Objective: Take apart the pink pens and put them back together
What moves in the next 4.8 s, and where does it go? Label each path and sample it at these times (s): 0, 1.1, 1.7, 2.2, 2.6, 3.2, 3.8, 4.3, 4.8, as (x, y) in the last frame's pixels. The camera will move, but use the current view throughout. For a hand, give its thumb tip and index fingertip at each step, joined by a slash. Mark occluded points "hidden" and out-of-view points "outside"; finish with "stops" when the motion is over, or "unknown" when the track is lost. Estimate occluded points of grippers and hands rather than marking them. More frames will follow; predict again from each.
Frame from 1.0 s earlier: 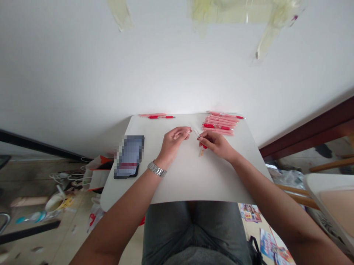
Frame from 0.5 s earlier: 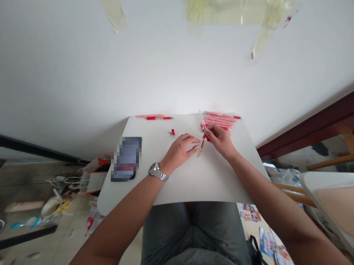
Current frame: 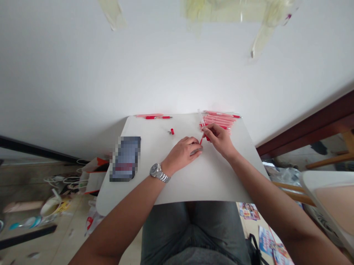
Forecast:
clear pen barrel with red clicker: (204, 127) (202, 128) (202, 128) (201, 129) (200, 130) (195, 136) (193, 139) stops
red ink refill: (201, 143) (191, 142) (188, 143) (186, 136) (185, 132) (176, 126) (164, 122) (165, 122) (170, 124)
left hand: (201, 152)/(203, 150) (187, 144)/(190, 143) (185, 142)/(185, 145) (185, 139)/(185, 140) (184, 135)/(187, 133) (181, 128)/(180, 130) (170, 122)/(167, 124) (170, 122)/(168, 123) (176, 125)/(175, 126)
right hand: (204, 128)/(204, 132) (202, 130)/(203, 134) (202, 130)/(202, 134) (201, 131)/(201, 135) (200, 133)/(200, 137) (197, 140)/(197, 142) (195, 143)/(195, 146) stops

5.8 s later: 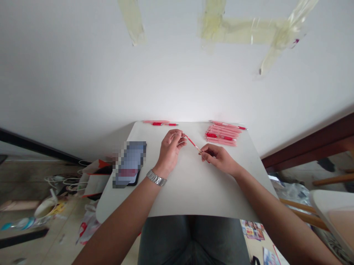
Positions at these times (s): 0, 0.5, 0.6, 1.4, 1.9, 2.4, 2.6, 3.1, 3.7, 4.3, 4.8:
small metal pen spring: hidden hidden hidden hidden hidden (173, 133) (176, 131) (183, 129) (183, 132) (184, 134) hidden
left hand: (182, 132)/(180, 134) (175, 130)/(176, 132) (173, 130)/(174, 132) (172, 140)/(176, 138) (174, 140)/(175, 140) (172, 134)/(173, 134) (176, 130)/(174, 131) (181, 133)/(182, 131) (180, 132)/(179, 131) (182, 133)/(181, 132) (185, 135)/(184, 133)

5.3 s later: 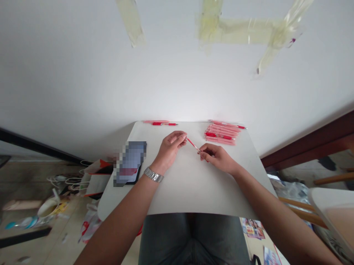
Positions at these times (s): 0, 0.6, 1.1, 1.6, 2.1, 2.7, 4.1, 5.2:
left hand: (186, 136)/(185, 135) (187, 137)/(186, 137) (184, 135)/(186, 135) (185, 136)/(185, 136) (187, 136)/(187, 137) (186, 135)/(185, 134) (178, 141)/(178, 137) (178, 131)/(176, 130)

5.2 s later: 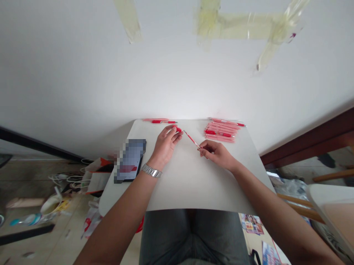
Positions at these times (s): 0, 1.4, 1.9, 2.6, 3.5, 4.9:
red rubber pen grip: (179, 130) (183, 131) (186, 135) (191, 138) stops
left hand: (177, 128)/(175, 128) (183, 132)/(182, 130) (187, 135)/(185, 134) (193, 140)/(191, 141) (175, 132)/(176, 132) (184, 134)/(181, 134)

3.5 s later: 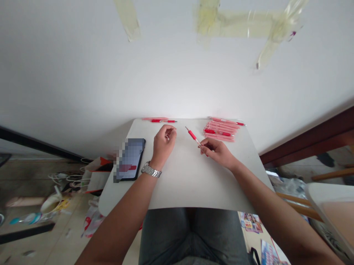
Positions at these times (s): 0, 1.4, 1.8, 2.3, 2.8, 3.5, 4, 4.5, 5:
left hand: (175, 131)/(176, 131) (184, 134)/(181, 133) (181, 130)/(180, 130) (183, 131)/(181, 131) (184, 133)/(183, 132) (184, 133)/(182, 133) (185, 134)/(185, 133) (186, 134)/(185, 131) (188, 136)/(188, 133)
right hand: (200, 148)/(201, 150) (200, 148)/(200, 150) (199, 149)/(200, 152) (199, 150)/(199, 152) (199, 150)/(200, 152) (199, 150)/(201, 151) (200, 147)/(200, 150) (202, 143)/(203, 142) (202, 142)/(200, 147)

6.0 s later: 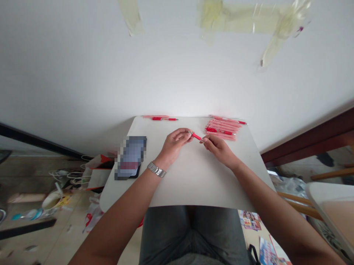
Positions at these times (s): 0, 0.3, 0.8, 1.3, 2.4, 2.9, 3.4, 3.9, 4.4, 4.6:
clear pen barrel with red clicker: (203, 141) (203, 141) (202, 141) (201, 140) (201, 140) (206, 133) (205, 147) (202, 141) (203, 144) (203, 144)
red rubber pen grip: (196, 136) (195, 136) (194, 136) (193, 134) (193, 134) (196, 134) (197, 154) (201, 152) (202, 156) (202, 156)
silver pen tip cone: (191, 132) (190, 132) (188, 131) (187, 130) (188, 130) (190, 135) (192, 159) (200, 159) (201, 163) (202, 163)
left hand: (191, 135)/(191, 133) (191, 134)/(190, 132) (189, 133)/(188, 131) (188, 132)/(187, 130) (188, 132)/(187, 130) (191, 134)/(189, 136) (202, 150)/(205, 148) (203, 148)/(203, 146) (205, 151)/(204, 149) (205, 151)/(204, 150)
right hand: (203, 140)/(202, 144) (203, 141)/(203, 148) (203, 141)/(200, 146) (202, 142)/(202, 142) (206, 138)/(202, 146) (216, 130)/(217, 135) (210, 136)/(213, 140) (207, 138)/(208, 126) (203, 141)/(205, 128) (203, 141)/(205, 128)

